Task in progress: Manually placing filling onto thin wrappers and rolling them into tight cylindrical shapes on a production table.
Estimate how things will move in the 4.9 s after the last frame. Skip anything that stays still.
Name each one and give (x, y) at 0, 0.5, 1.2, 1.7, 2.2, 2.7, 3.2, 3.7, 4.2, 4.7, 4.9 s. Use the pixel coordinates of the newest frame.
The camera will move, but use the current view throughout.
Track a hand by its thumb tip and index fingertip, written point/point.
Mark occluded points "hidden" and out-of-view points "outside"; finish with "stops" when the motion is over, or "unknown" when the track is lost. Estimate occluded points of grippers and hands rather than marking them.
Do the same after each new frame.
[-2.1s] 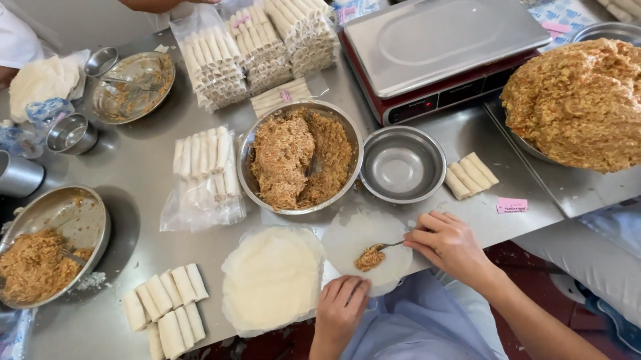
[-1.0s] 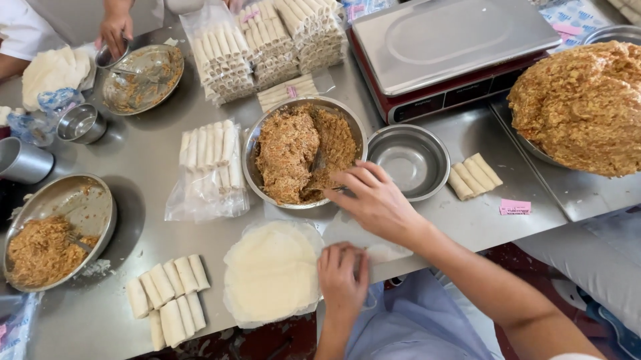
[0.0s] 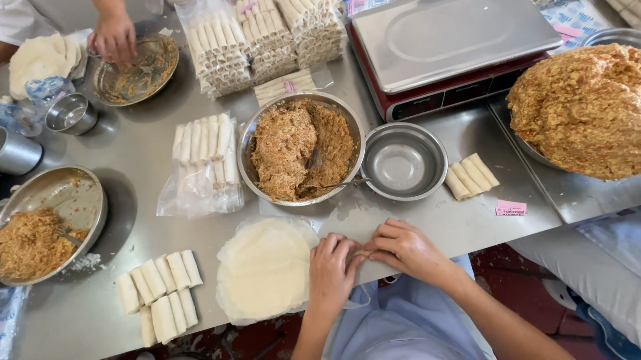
thin wrapper made into a spring roll: (363, 250) (362, 249) (358, 246) (358, 245) (359, 238) (360, 233) (354, 227) (350, 217) (347, 216) (372, 259) (437, 264)
left hand: (366, 254)/(357, 249) (353, 276)/(345, 253) (354, 263)/(357, 253) (362, 261)/(357, 246) (348, 236)/(349, 233) (358, 237)/(351, 237) (358, 239)/(348, 227) (345, 219)/(344, 220) (343, 222)/(341, 216) (363, 272)/(364, 261) (408, 311)/(402, 278)
right hand: (367, 257)/(367, 250) (378, 271)/(374, 232) (371, 259)/(366, 232) (367, 258)/(358, 248) (364, 244)/(361, 231) (361, 235)/(364, 231) (357, 233)/(363, 226) (358, 214)/(358, 212) (356, 216)/(358, 215) (385, 269)/(375, 258) (444, 269)/(438, 267)

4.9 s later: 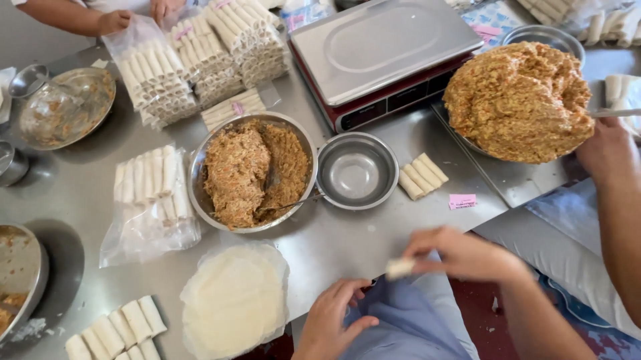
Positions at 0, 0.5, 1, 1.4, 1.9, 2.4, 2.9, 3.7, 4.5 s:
metal spoon: (294, 204) (294, 204) (294, 204) (294, 204) (294, 204) (294, 204) (294, 204) (294, 204) (286, 172)
thin wrapper made into a spring roll: (401, 267) (434, 162) (440, 164) stops
thin wrapper made into a spring roll: hidden hidden (241, 296) (247, 296) (229, 312) (334, 271) (337, 253) (335, 258) (335, 258)
left hand: (380, 318)/(371, 285) (350, 324)/(347, 302) (218, 291)/(206, 281) (220, 282)/(215, 286) (213, 336)/(200, 281) (314, 268)/(313, 269) (338, 288)/(323, 265) (325, 302)/(321, 279) (317, 303)/(320, 290)
right hand: (409, 270)/(404, 268) (442, 164)/(435, 156) (427, 198)/(423, 182) (299, 288)/(286, 280) (230, 320)/(229, 327) (341, 259)/(330, 222) (341, 214)/(343, 195) (303, 221)/(300, 203) (304, 171)/(301, 178)

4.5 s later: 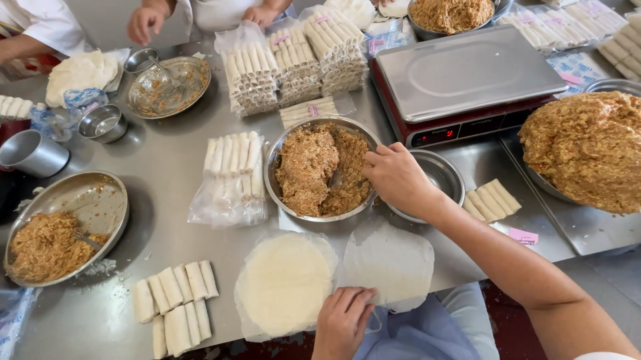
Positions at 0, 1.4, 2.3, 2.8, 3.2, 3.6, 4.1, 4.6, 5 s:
metal spoon: (359, 174) (424, 260) (374, 192) stops
left hand: (371, 302)/(375, 291) (397, 305)/(394, 300) (380, 256)/(375, 248) (394, 278)/(388, 273) (385, 285)/(378, 268) (367, 279)/(364, 280) (393, 276)/(391, 267) (385, 270)/(386, 263) (393, 269)/(379, 251)
right hand: (377, 176)/(372, 182) (441, 256)/(439, 254) (391, 264)/(388, 253) (397, 273)/(400, 270) (415, 277)/(407, 251) (428, 246)/(421, 242) (406, 260)/(396, 249) (400, 261)/(399, 258) (392, 260)/(393, 250)

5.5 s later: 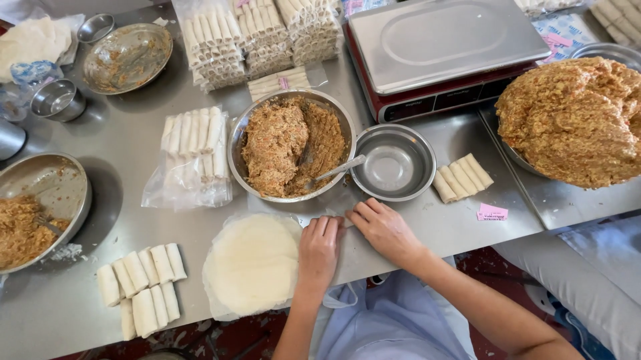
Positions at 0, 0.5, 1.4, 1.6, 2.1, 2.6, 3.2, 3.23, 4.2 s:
thin wrapper made into a spring roll: (346, 221) (339, 212) (371, 264) (387, 250) (390, 248) (415, 238) (397, 236) (396, 236) (394, 244)
white spring roll: (444, 187) (444, 187) (444, 187) (444, 187) (443, 182) (427, 230) (407, 235) (406, 234) (404, 240)
white spring roll: (453, 182) (453, 182) (453, 182) (453, 182) (453, 182) (453, 182) (453, 182) (453, 182) (414, 230)
left hand: (346, 227)/(340, 228) (337, 218)/(334, 215) (371, 270)/(362, 249) (386, 254)/(384, 243) (389, 244)/(386, 227) (416, 236)/(409, 211) (397, 232)/(396, 217) (396, 231)/(394, 216) (401, 236)/(391, 210)
right hand: (353, 224)/(354, 220) (346, 210)/(348, 211) (380, 268)/(374, 259) (392, 263)/(389, 244) (447, 188)/(438, 171) (432, 236)/(423, 216) (410, 257)/(405, 228) (415, 251)/(408, 225) (419, 242)/(414, 221)

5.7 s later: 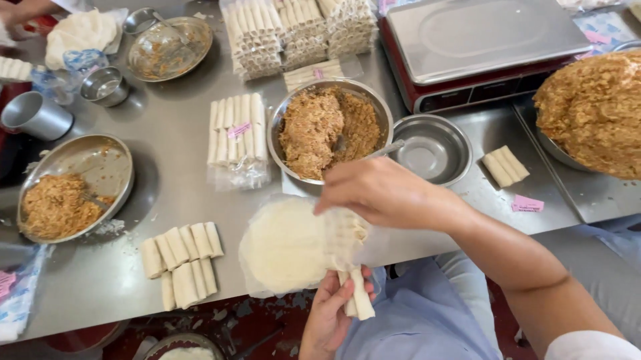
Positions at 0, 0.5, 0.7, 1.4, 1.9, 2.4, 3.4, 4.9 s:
thin wrapper made into a spring roll: (350, 298) (399, 315) (402, 312) (446, 263) (453, 251) (417, 238) (416, 234) (415, 230)
clear plastic bag of spring rolls: (346, 238) (382, 235) (381, 236) (398, 231) (397, 237) (391, 240) (395, 235) (402, 233)
white spring roll: (363, 298) (412, 317) (416, 314) (452, 257) (456, 243) (418, 230) (416, 224) (415, 221)
white spring roll: hidden hidden hidden (465, 248) (463, 234) (426, 221) (417, 214) (419, 211)
left hand: (351, 280)/(356, 265) (407, 305)/(409, 282) (411, 301)/(411, 280) (446, 269)/(422, 229) (426, 215)/(421, 209) (423, 204)/(424, 213) (384, 229)/(387, 212) (450, 276)/(448, 239)
right hand: (327, 201)/(317, 212) (426, 216)/(414, 208) (422, 218)/(419, 205) (436, 282)/(446, 241) (447, 258)/(445, 228) (415, 247)/(412, 211) (396, 248)/(396, 200) (491, 174)/(508, 152)

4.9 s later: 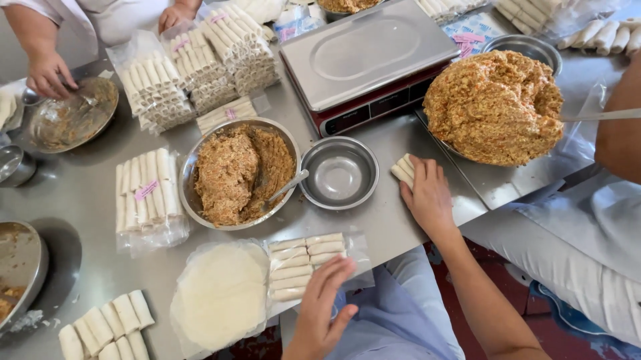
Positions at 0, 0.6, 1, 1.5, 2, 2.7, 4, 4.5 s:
thin wrapper made into a spring roll: (415, 165) (374, 253) (371, 251) (383, 252) (389, 252) hidden (341, 270) (337, 268)
small bunch of spring rolls: (406, 171) (367, 260) (363, 264) (378, 263) (386, 260) hidden (340, 279) (341, 277)
left hand: (351, 306)/(353, 264) (361, 258)/(360, 237) (355, 266)/(352, 239) (360, 278)/(366, 234) (368, 283)/(358, 267) (375, 284)/(365, 274) (358, 268)/(356, 252) (355, 290)/(336, 258)
right hand: (404, 181)/(412, 157) (368, 279)/(367, 248) (376, 268)/(372, 246) (371, 281)/(380, 242) (383, 273)/(380, 245) (367, 278)/(368, 265) (349, 298)/(343, 275) (362, 276)/(353, 241)

